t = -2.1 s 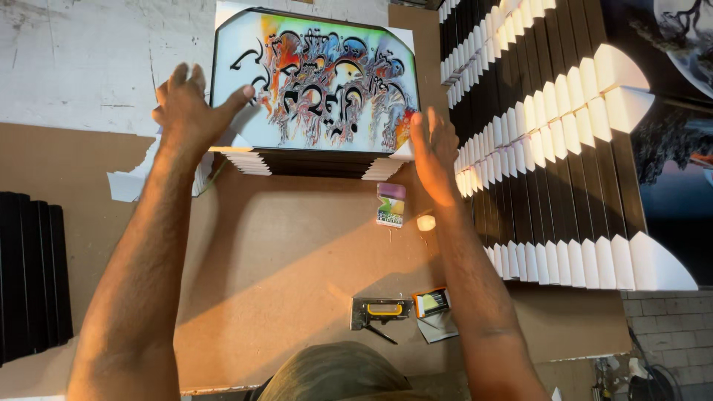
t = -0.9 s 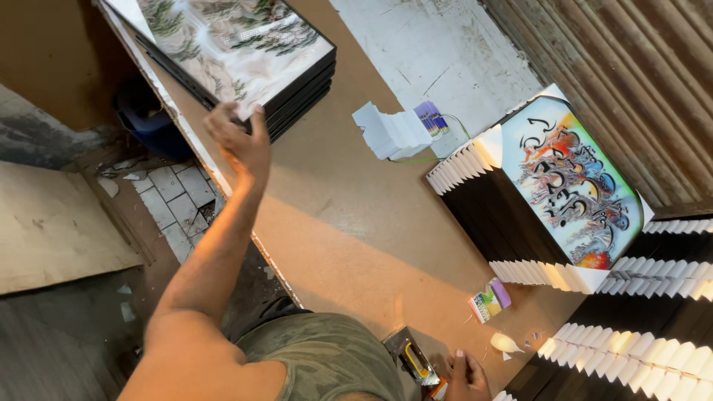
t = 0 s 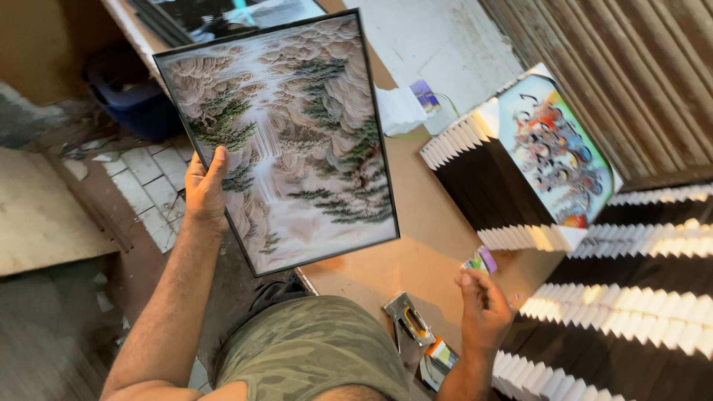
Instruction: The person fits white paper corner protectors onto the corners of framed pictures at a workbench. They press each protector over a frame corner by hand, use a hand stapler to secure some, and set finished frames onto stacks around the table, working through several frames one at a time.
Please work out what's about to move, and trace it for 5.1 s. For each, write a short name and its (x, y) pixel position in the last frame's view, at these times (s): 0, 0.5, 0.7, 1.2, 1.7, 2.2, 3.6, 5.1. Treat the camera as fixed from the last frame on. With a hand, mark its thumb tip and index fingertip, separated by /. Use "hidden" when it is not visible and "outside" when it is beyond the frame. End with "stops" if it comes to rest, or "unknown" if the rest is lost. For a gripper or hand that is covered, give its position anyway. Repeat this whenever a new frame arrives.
framed waterfall landscape picture: (278, 143) (415, 246) (365, 229) (376, 237) (383, 234) (398, 240) (385, 247) (331, 225)
metal staple gun with yellow handle: (409, 321) (409, 307) (417, 322) (461, 338) (461, 338) (461, 338) (433, 330) (427, 330)
white paper corner protector: hidden hidden hidden hidden (504, 271) (436, 283) (440, 278) (385, 293)
left hand: (223, 149)/(222, 137) (403, 234)/(401, 208) (406, 267)/(414, 253) (432, 295)/(443, 284) (443, 295)/(453, 286) (446, 293)/(458, 268) (432, 285)/(442, 271) (322, 296)/(315, 270)
right hand: (467, 279)/(470, 271) (399, 299)/(418, 285) (421, 330)/(433, 325) (466, 282)/(483, 281) (510, 289)/(512, 286) (426, 297)/(434, 289) (401, 320)/(419, 313) (398, 323)/(421, 331)

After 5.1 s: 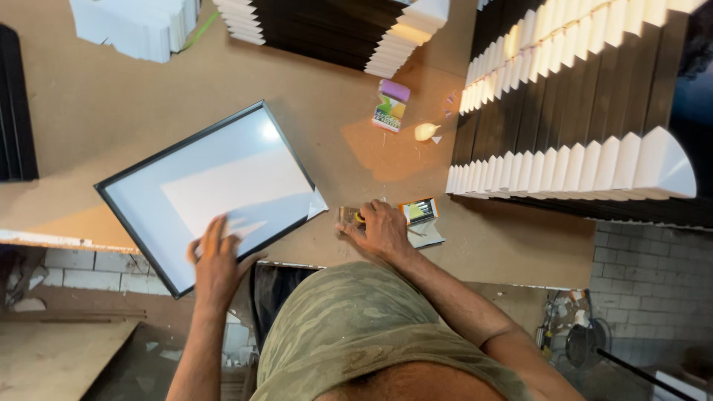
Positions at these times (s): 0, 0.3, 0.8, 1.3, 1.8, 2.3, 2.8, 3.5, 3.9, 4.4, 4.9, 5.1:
framed waterfall landscape picture: (208, 195) (205, 194) (214, 255) (181, 243) (176, 268) (229, 285) (203, 212) (201, 191) (199, 194) (202, 182) (193, 228) (203, 270)
metal staple gun with yellow handle: (359, 218) (360, 230) (360, 230) (360, 230) (360, 230) (360, 230) (358, 227) (340, 226) (330, 225) (351, 224) (361, 226) (361, 226)
white paper corner protector: (317, 204) (314, 201) (362, 190) hidden hidden hidden (239, 112) (217, 99) (218, 101) (212, 93) (219, 136) (230, 209)
white paper corner protector: hidden hidden (385, 97) (288, 194) (260, 208) (299, 263) (290, 224) (311, 216) (309, 215) (310, 216) (321, 201) (336, 215)
left hand: (262, 257)/(237, 244) (165, 291)/(163, 289) (187, 265)/(169, 232) (270, 226)/(238, 173) (264, 246)/(239, 242) (286, 283)/(278, 242) (289, 249)/(280, 229) (316, 230)/(307, 220) (315, 229)/(306, 222) (265, 269)/(247, 261) (133, 357)/(132, 328) (128, 354)/(137, 323)
right hand: (338, 227)/(366, 213) (377, 131)/(393, 109) (405, 100)/(406, 96) (323, 187)/(327, 171) (313, 220)/(315, 202) (286, 235)/(283, 253) (348, 247)/(358, 220) (334, 236)/(356, 232) (321, 233)/(342, 229) (335, 235)/(358, 224) (378, 116)/(385, 112) (377, 133)/(385, 116)

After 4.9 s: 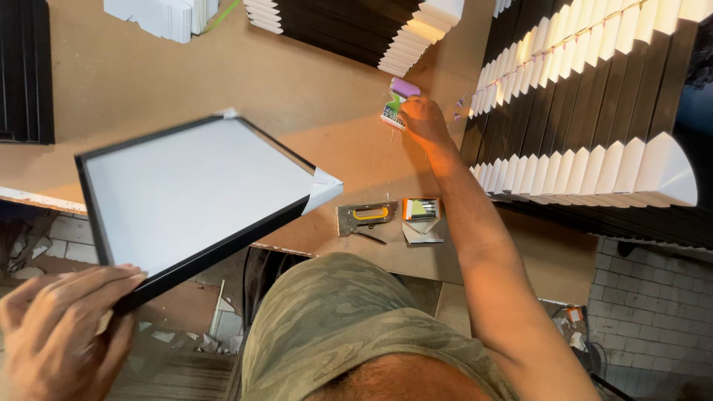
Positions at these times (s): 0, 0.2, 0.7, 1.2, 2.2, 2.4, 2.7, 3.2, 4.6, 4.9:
framed waterfall landscape picture: (195, 200) (200, 239) (161, 190) (119, 169) (158, 201) (191, 202) (180, 161) (210, 154) (212, 157) (191, 186)
metal staple gun with yellow handle: (367, 216) (367, 216) (367, 216) (367, 216) (367, 216) (367, 216) (367, 216) (351, 222) (353, 214) (353, 214)
white paper corner protector: (228, 114) (232, 183) hidden hidden hidden hidden hidden (111, 116) (110, 108) (71, 121)
white paper corner protector: (323, 187) (336, 199) (339, 207) hidden hidden hidden (332, 103) (281, 86) (285, 83) hidden
white paper corner protector: hidden hidden hidden (325, 146) (278, 197) (292, 204) (271, 155) (313, 186) (316, 190) (336, 133)
left hand: (125, 320)/(126, 290) (120, 312)/(131, 281) (182, 203)/(164, 156) (263, 190)/(224, 101) (255, 217)/(232, 181) (269, 219)/(275, 173) (258, 183)/(248, 150) (318, 200)/(312, 193) (148, 231)/(148, 228) (126, 247)/(118, 224)
right hand: (388, 112)/(395, 109) (385, 127)/(394, 112) (394, 106)/(393, 103) (347, 161)/(363, 146) (283, 164)/(287, 176) (284, 169)/(292, 195) (356, 189)/(370, 183) (353, 233)/(364, 227) (382, 125)/(398, 104) (393, 107)/(398, 107)

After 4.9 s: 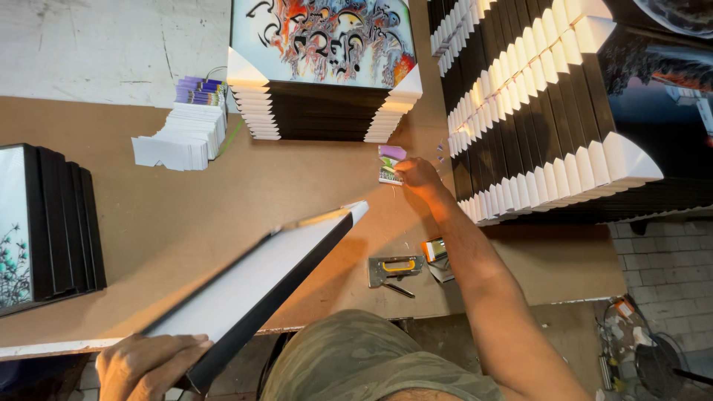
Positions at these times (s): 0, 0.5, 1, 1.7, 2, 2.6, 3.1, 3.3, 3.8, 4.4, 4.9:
framed waterfall landscape picture: (251, 290) (231, 291) (230, 305) (307, 341) (307, 300) (266, 260) (261, 262) (262, 261) (275, 253) (312, 93) (319, 15)
metal staple gun with yellow handle: (394, 268) (394, 268) (394, 268) (407, 271) (413, 272) (388, 288) (371, 283) (370, 283) (390, 277) (401, 276) (401, 276)
white paper corner protector: (138, 265) (70, 359) (87, 354) (166, 377) outside (270, 351) (267, 351) (267, 351) (247, 288) (212, 182) (236, 64)
white paper corner protector: hidden hidden hidden hidden hidden (183, 237) (180, 238) (179, 238) (193, 232) (425, 173) (415, 73)
white paper corner protector: (356, 209) (343, 262) (369, 256) (405, 249) (422, 245) (275, 181) (269, 183) (269, 183) (285, 172) (432, 17) outside
white paper corner protector: hidden (353, 149) (296, 243) (351, 314) (278, 259) (354, 277) (349, 277) (349, 277) (360, 264) outside outside
left hand: (209, 362)/(200, 342) (248, 271)/(229, 228) (276, 267)/(242, 225) (347, 335)/(340, 295) (297, 284)/(288, 261) (360, 286)/(354, 279) (357, 287)/(350, 281) (358, 286)/(351, 280) (311, 320)/(299, 317) (196, 113)/(191, 104) (253, 102)/(232, 57)
right hand: (387, 172)/(391, 170) (372, 161)/(376, 159) (328, 249)/(326, 233) (333, 290)/(334, 310) (366, 251)/(374, 246) (393, 294)/(401, 286) (363, 295)/(382, 289) (361, 294)/(378, 290) (384, 280)/(394, 268) (447, 148)/(434, 138) (396, 92)/(409, 85)

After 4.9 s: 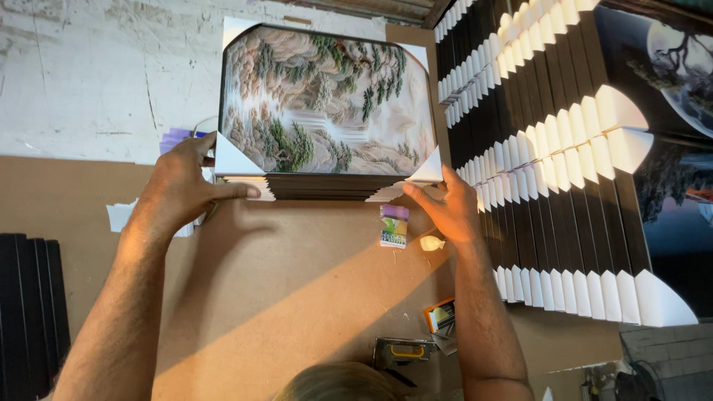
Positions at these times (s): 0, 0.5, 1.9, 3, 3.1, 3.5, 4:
framed waterfall landscape picture: (328, 105) (340, 132) (340, 132) (340, 132) (340, 132) (340, 132) hidden
white paper corner protector: hidden hidden hidden hidden hidden (402, 251) (351, 342)
left hand: (250, 198)/(227, 144) (241, 206)/(199, 170) outside outside/(285, 388) (298, 394)/(285, 380) (354, 375)/(354, 361) (352, 360)/(351, 335)
right hand: (409, 187)/(422, 174) (401, 214)/(441, 182) outside (387, 266)/(395, 251) (391, 256)/(399, 250) (421, 269)/(421, 266) (351, 340)/(353, 329)

